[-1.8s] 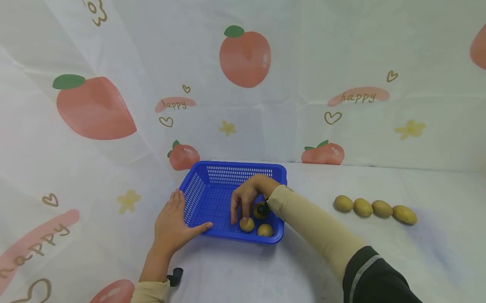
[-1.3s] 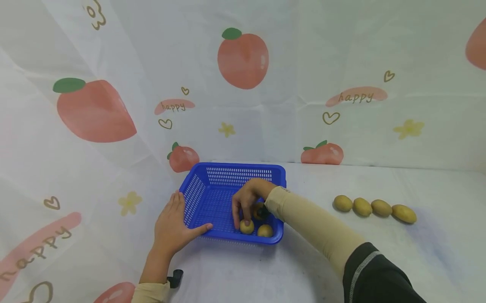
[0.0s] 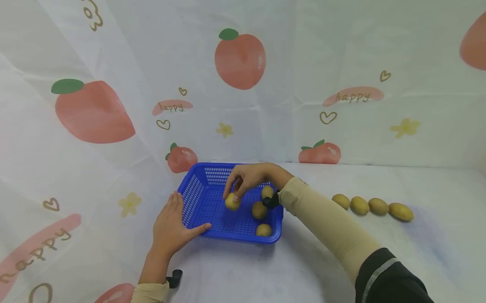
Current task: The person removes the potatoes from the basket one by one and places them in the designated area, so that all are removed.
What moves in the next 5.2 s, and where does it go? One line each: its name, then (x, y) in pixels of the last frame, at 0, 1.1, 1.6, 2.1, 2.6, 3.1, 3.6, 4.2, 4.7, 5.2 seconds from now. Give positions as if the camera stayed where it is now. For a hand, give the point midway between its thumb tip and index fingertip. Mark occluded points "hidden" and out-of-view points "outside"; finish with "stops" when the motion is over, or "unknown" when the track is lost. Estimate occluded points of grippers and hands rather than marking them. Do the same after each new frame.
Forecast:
small round yellow potato: (232, 202) (326, 204) (335, 223) (334, 228) (335, 224) stops
right hand: (227, 202) (329, 202) (335, 223) (336, 226) (341, 223) (321, 203) (271, 173) (225, 193) (243, 214) (251, 215)

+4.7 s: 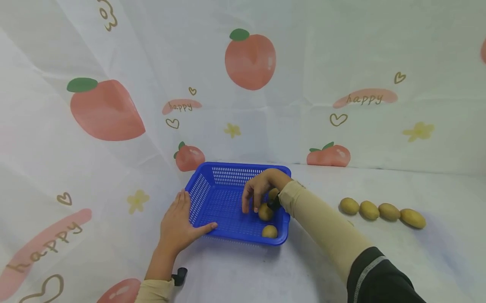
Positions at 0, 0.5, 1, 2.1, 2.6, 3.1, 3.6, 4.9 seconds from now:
brownish oval potato: (266, 212) (266, 213) (269, 214) (258, 211) (255, 193) (305, 175) (359, 201) (372, 232)
right hand: (249, 214) (258, 216) (260, 218) (252, 212) (249, 190) (302, 171) (358, 197) (372, 225)

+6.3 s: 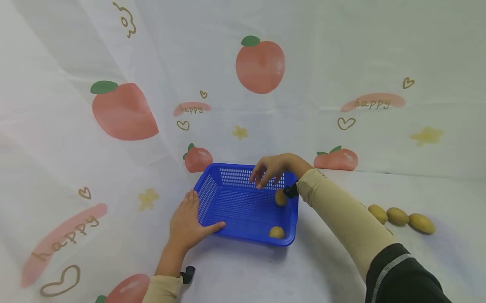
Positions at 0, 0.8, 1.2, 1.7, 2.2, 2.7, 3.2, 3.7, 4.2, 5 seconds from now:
large oval yellow potato: (281, 198) (281, 198) (271, 197) (265, 213) (265, 213) (262, 215) (256, 207) (273, 176) (356, 184) (410, 235)
right hand: (252, 187) (246, 189) (251, 196) (246, 194) (254, 211) (256, 217) (249, 209) (270, 175) (360, 182) (415, 232)

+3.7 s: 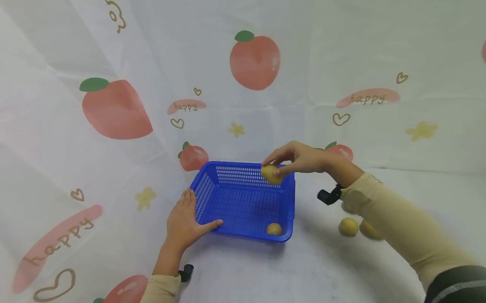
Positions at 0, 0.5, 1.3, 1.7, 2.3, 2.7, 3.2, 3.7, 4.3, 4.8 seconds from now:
large oval yellow potato: (272, 174) (354, 180) (405, 228) (401, 231) stops
right hand: (268, 172) (356, 177) (409, 224) (403, 227) (405, 228) (407, 222) (363, 191) (284, 206) (264, 231) (273, 236)

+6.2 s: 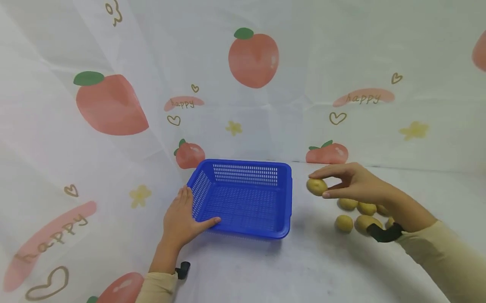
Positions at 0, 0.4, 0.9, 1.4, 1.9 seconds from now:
oval yellow potato: (317, 186) (379, 191) (418, 212) (424, 229) (422, 232)
right hand: (318, 189) (384, 194) (417, 214) (422, 232) (420, 234)

